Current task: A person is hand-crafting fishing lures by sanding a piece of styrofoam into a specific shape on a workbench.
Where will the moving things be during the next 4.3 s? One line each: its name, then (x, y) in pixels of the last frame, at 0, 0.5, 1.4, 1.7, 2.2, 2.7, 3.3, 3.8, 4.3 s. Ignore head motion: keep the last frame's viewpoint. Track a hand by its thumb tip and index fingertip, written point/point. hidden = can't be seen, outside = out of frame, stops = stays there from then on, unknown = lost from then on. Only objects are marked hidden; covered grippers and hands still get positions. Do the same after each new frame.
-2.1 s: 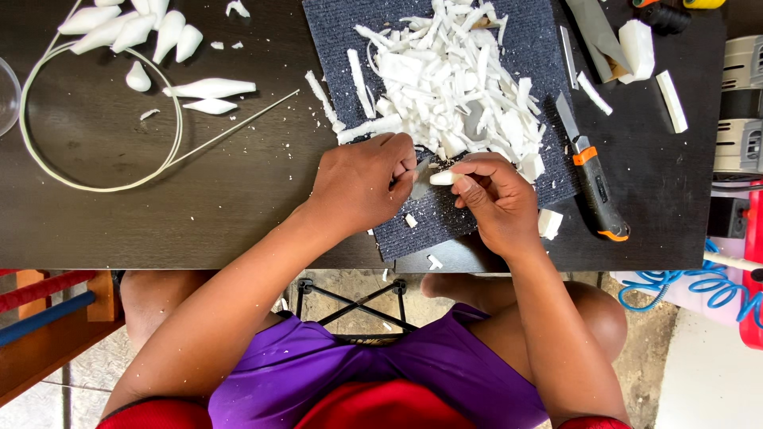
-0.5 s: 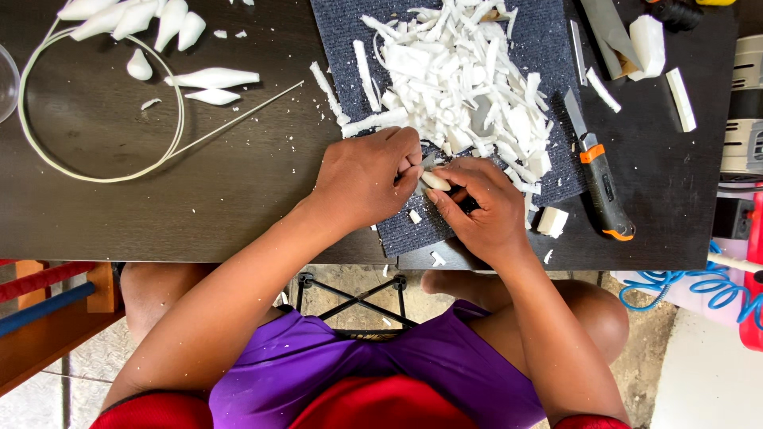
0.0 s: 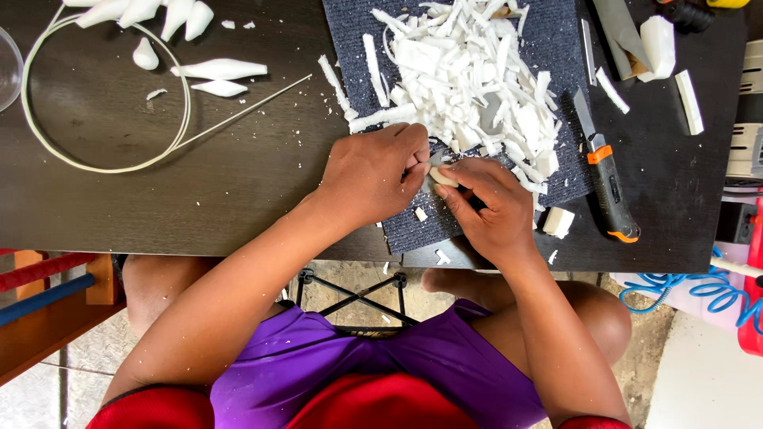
small tapered white styrofoam piece: (442, 176) (434, 182) (441, 169) (438, 174) (440, 176) (426, 193) (441, 170) (476, 165) (501, 155)
small gray sandpaper piece: (434, 162) (435, 165) (431, 176) (429, 178) (429, 179) (437, 172) (429, 176) (434, 174) (439, 175)
right hand: (440, 184)/(442, 168) (442, 192)/(437, 184) (445, 179)/(444, 174) (440, 182)/(442, 182) (439, 187)/(443, 182) (431, 202)/(433, 198) (443, 178)/(444, 165) (492, 162)/(477, 145) (507, 159)/(492, 138)

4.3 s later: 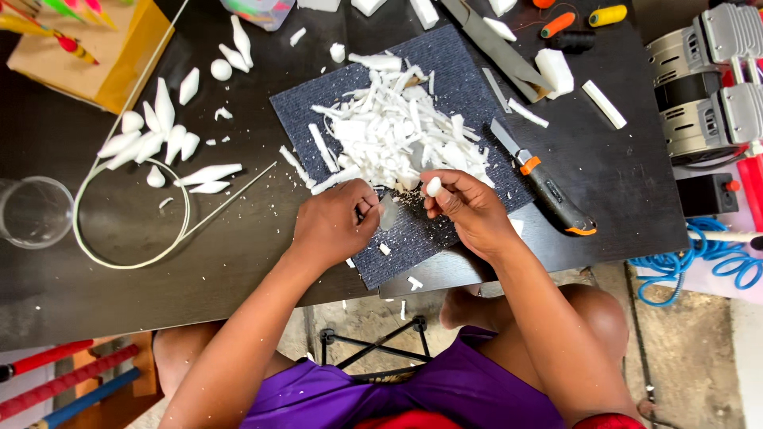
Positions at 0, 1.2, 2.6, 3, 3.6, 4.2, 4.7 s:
small tapered white styrofoam piece: (434, 186) (436, 195) (414, 203) (410, 200) (412, 200) (410, 203) (401, 214)
right hand: (437, 188)/(424, 175) (434, 210)/(428, 178) (406, 217)/(419, 194) (407, 215)/(415, 189) (414, 212)/(414, 186) (414, 213)/(412, 184) (399, 223)/(399, 204)

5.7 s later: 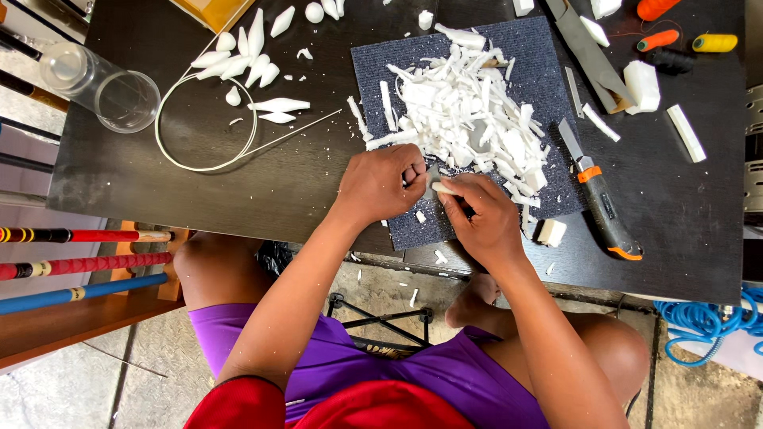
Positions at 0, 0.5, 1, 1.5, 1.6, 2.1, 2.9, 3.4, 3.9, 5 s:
right hand: (444, 193)/(443, 182) (441, 194)/(441, 189) (439, 202)/(442, 203) (446, 192)/(447, 191) (444, 205)/(441, 206) (446, 196)/(445, 197) (446, 201)/(447, 202) (447, 190)/(450, 196) (442, 205)/(444, 205) (445, 189)/(451, 195)

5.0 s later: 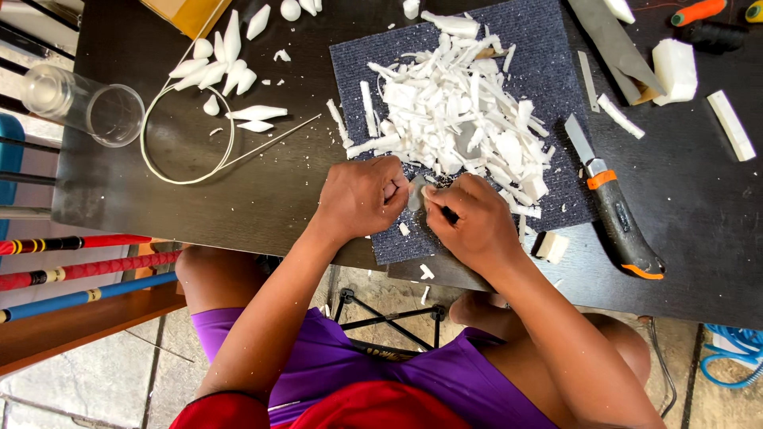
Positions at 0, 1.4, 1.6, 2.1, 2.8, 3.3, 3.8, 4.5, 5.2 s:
small tapered white styrofoam piece: (429, 191) (442, 184) (441, 185) (441, 190) (457, 182) (458, 181) (455, 194) (448, 195) (421, 194)
right hand: (429, 199)/(436, 206) (454, 181)/(443, 174) (454, 183)/(443, 174) (444, 194)/(436, 173) (462, 187)/(450, 168) (463, 190)/(453, 160) (442, 216)/(453, 180) (436, 207)/(448, 180) (428, 198)/(422, 184)

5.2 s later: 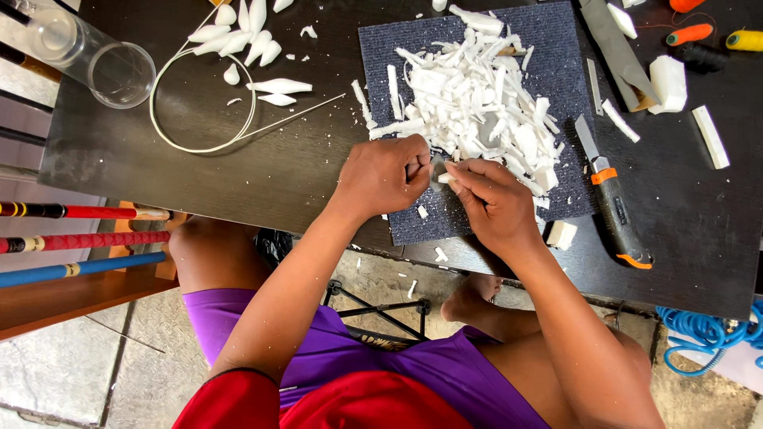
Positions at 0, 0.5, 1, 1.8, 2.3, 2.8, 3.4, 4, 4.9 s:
left hand: (424, 168)/(416, 168) (425, 169)/(419, 167) (424, 168)/(417, 167) (425, 170)/(420, 171) (427, 169)/(423, 172) (427, 168)/(429, 170) stops
right hand: (453, 182)/(449, 168) (449, 189)/(448, 179) (449, 187)/(446, 178) (454, 192)/(448, 185) (459, 187)/(454, 182) (460, 183)/(453, 179) (457, 190)/(452, 187) (451, 200)/(442, 196) (457, 191)/(447, 185)

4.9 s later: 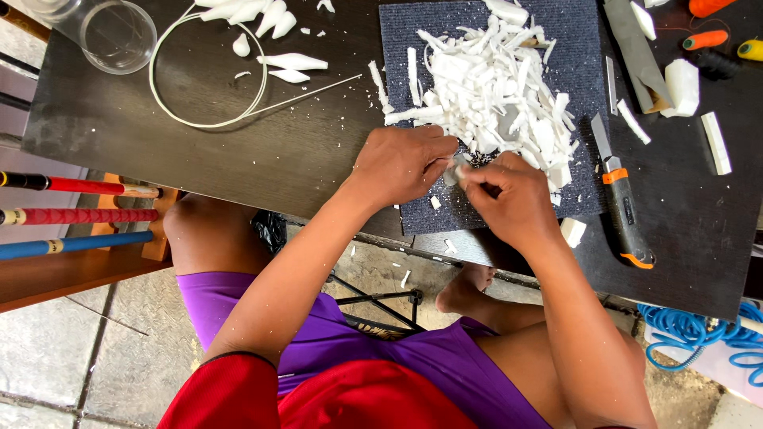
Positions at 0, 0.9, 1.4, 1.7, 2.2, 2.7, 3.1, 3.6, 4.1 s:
right hand: (472, 182)/(463, 176) (468, 187)/(462, 180) (467, 188)/(461, 181) (468, 180)/(467, 165) (483, 172)/(473, 163) (464, 188)/(468, 169) (463, 187)/(462, 180) (472, 179)/(470, 175) (473, 185)/(467, 180)

